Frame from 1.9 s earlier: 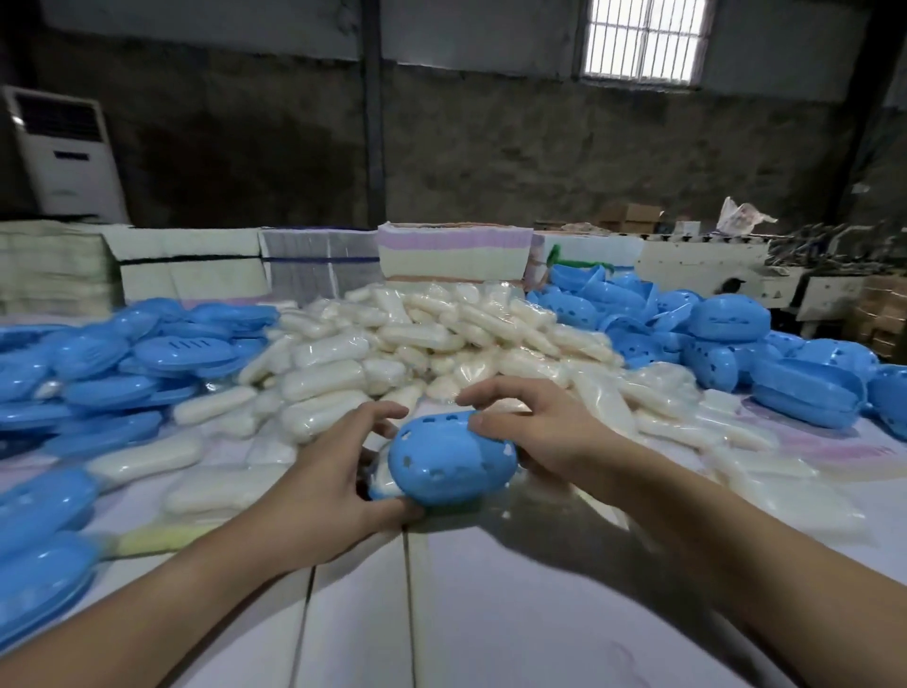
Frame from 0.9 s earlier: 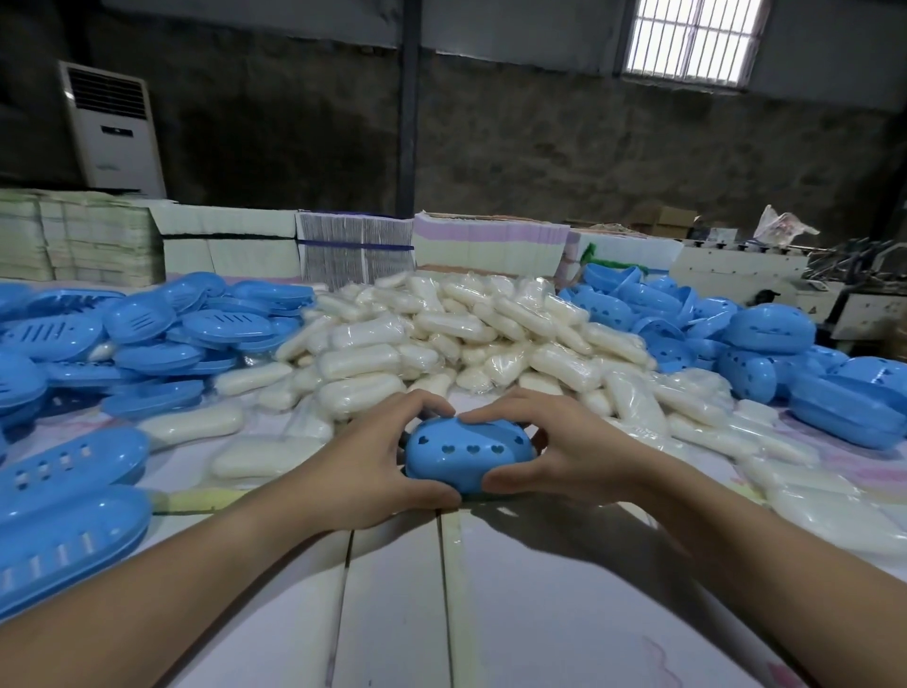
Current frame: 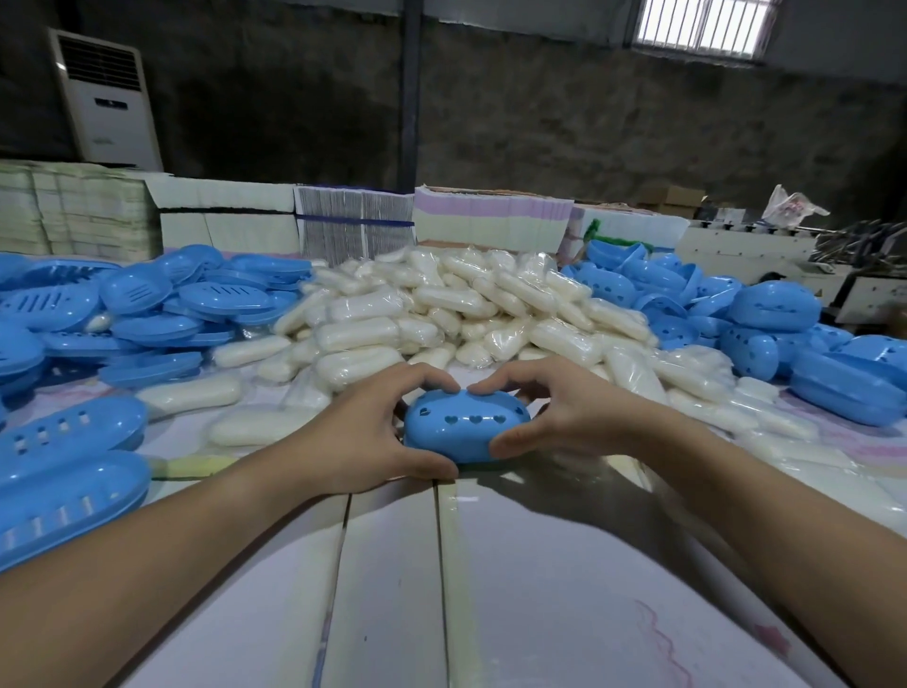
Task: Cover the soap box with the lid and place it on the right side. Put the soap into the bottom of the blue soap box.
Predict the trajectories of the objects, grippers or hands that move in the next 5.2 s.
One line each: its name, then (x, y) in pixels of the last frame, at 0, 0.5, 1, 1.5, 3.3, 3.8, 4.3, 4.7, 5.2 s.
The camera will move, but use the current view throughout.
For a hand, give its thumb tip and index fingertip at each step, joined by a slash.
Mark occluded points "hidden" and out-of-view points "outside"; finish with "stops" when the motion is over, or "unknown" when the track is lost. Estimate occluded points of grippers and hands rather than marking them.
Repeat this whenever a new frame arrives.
blue soap box lid with heart holes: (466, 424) (469, 426) (466, 425) (468, 415) hidden outside outside hidden hidden
blue slotted soap box base: (469, 461) (470, 462) (468, 458) (471, 436) hidden hidden outside hidden hidden
blue slotted soap box base: (150, 370) (150, 370) (150, 370) (150, 370) (150, 370) (150, 370) (150, 370) (150, 370) (206, 354)
left hand: (461, 471)/(463, 385) (457, 470)/(463, 383) (458, 471)/(459, 388) (453, 431)/(460, 385) unknown

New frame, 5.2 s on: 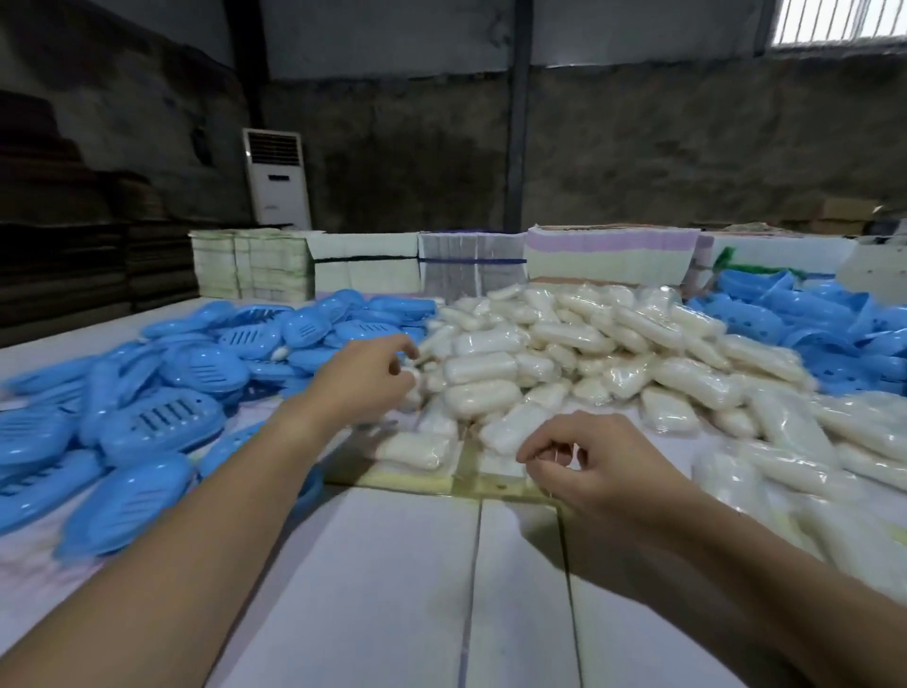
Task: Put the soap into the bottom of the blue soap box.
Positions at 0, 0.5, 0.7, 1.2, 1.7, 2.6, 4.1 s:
blue slotted soap box base: (363, 381) (406, 369) (425, 364) (555, 470) (578, 476) (585, 483) (575, 488)
wrapped white soap bar: (667, 411) (667, 411) (667, 411) (665, 413) (663, 415) (624, 424) (566, 466)
left hand: (411, 377)/(418, 363) (323, 376)/(343, 372) (409, 352)/(427, 355) (550, 491)/(564, 449) (581, 503)/(577, 492) (569, 497)/(567, 429) (562, 500)/(543, 454)
right hand: (532, 464)/(514, 467) (533, 467)/(521, 473) (552, 444)/(535, 449) (642, 383)/(622, 380) (661, 439)/(654, 393) (624, 436)/(629, 399) (618, 471)/(598, 458)

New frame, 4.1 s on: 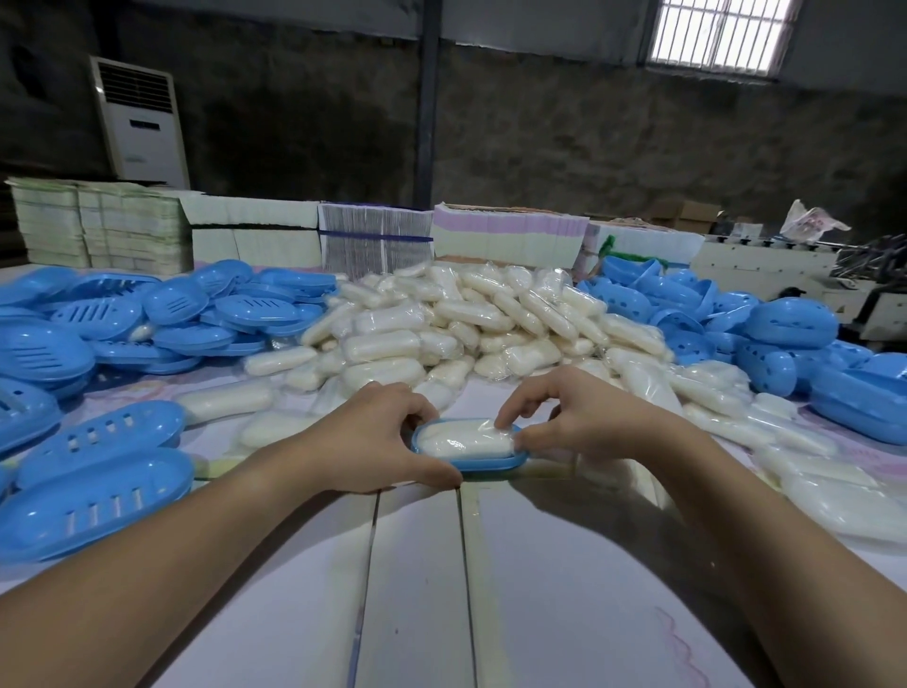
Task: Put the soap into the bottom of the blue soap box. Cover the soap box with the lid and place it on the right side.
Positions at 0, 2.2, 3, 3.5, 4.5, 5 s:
blue slotted soap box base: (472, 460) (462, 463) (451, 463) (474, 463) (486, 470) (485, 460)
blue soap box lid with heart holes: (860, 394) (753, 337) (523, 416) (512, 415) (486, 435) (487, 427)
left hand: (461, 473)/(444, 429) (392, 461)/(388, 428) (455, 454)/(453, 431) (459, 464)/(467, 427) (461, 467)/(466, 396) (469, 443)/(475, 392)
right hand: (513, 440)/(495, 429) (741, 361)/(762, 348) (496, 385)/(484, 368) (503, 443)/(479, 366) (494, 452)/(464, 404) (495, 469)/(466, 396)

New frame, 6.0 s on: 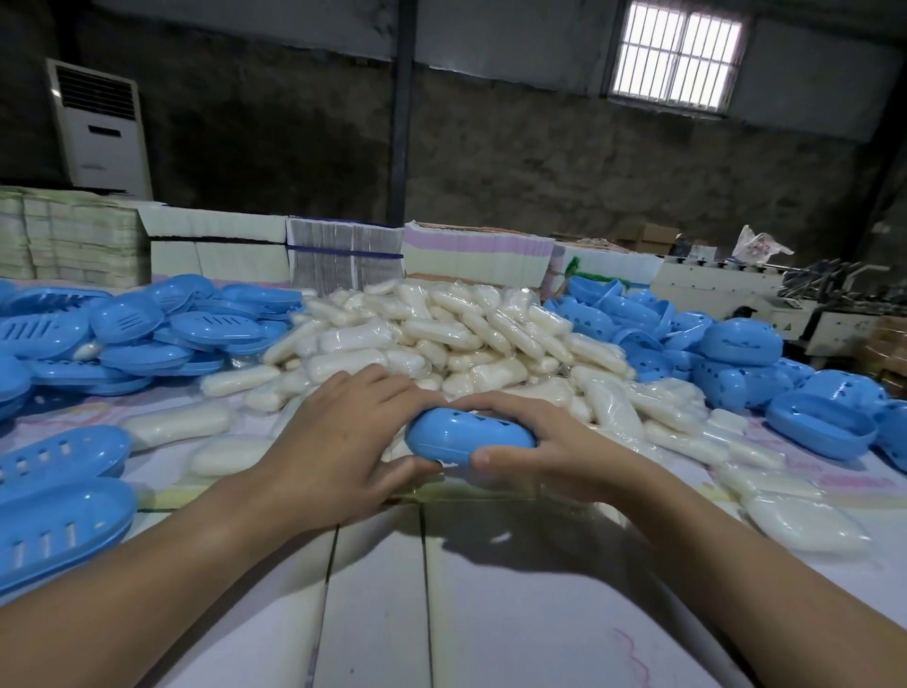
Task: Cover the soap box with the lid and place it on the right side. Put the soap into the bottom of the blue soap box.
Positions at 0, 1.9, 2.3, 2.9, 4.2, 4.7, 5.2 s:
blue slotted soap box base: (465, 455) outside outside hidden hidden hidden hidden
blue soap box lid with heart holes: (469, 431) outside outside hidden hidden hidden hidden
blue slotted soap box base: (59, 458) (59, 458) (59, 458) (59, 458) (184, 393) (406, 470) (412, 473)

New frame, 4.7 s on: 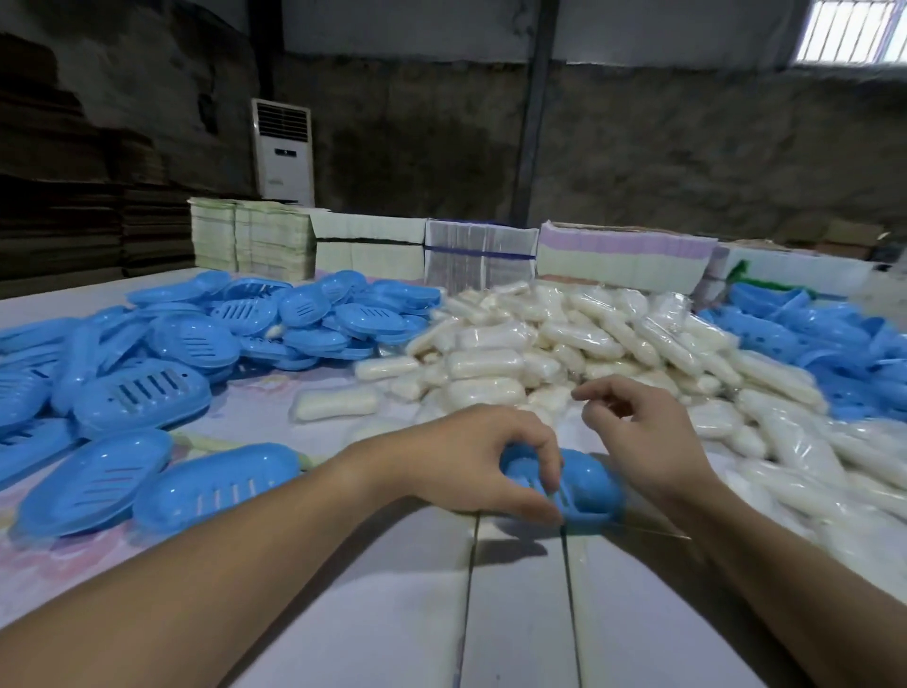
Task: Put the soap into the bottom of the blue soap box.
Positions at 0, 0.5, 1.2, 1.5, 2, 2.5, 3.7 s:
blue slotted soap box base: (564, 482) (555, 484) (583, 482) (584, 483) (588, 497) (588, 500) (587, 508)
wrapped white soap bar: (517, 427) (523, 425) (524, 428) (548, 401) (591, 472) (587, 474) (588, 484)
left hand: (559, 510)/(553, 489) (530, 427)/(502, 414) (522, 438)/(507, 400) (543, 411)/(535, 374) (566, 494)/(562, 458) (575, 494)/(564, 448) (560, 503)/(562, 465)
right hand: (591, 409)/(571, 398) (577, 462)/(558, 454) (596, 462)/(583, 456) (616, 406)/(603, 392) (630, 475)/(604, 442) (626, 488)/(613, 452) (626, 497)/(637, 481)

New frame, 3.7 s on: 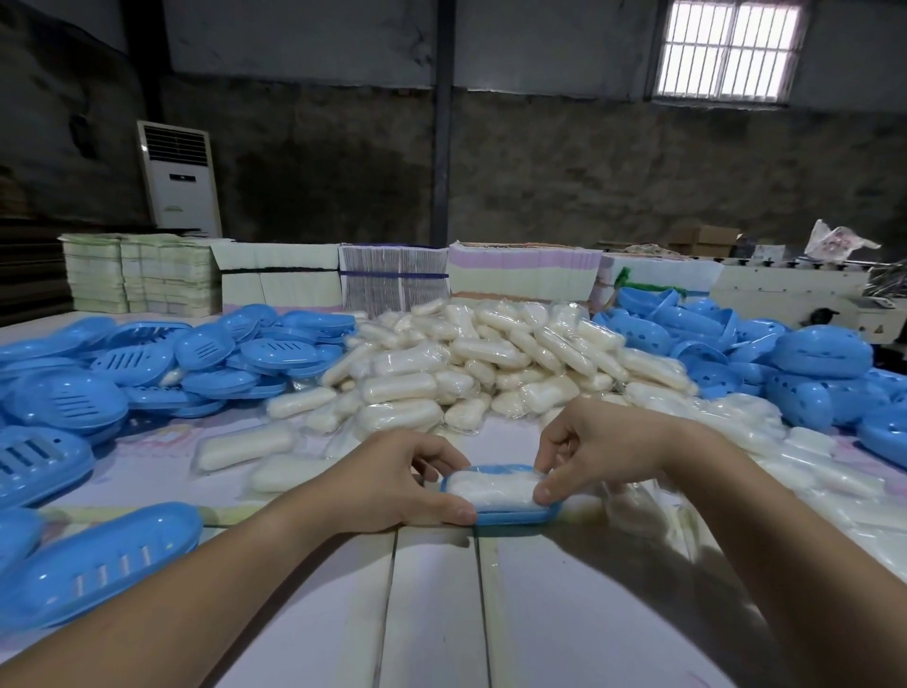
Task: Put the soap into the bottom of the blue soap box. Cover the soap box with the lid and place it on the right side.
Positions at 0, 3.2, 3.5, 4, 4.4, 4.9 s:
blue slotted soap box base: (500, 512) (481, 508) (503, 506) (504, 508) stops
blue soap box lid with heart holes: hidden (801, 382) (586, 393) (506, 420) (506, 472) (510, 475)
left hand: (472, 513)/(473, 475) (453, 513)/(448, 481) (485, 502)/(485, 467) (488, 498)/(468, 439) (479, 485)/(477, 434) (478, 505)/(483, 437)
right hand: (530, 496)/(540, 479) (859, 381)/(822, 360) (627, 375)/(589, 361) (542, 423)/(506, 380) (520, 482)/(495, 439) (517, 499)/(486, 447)

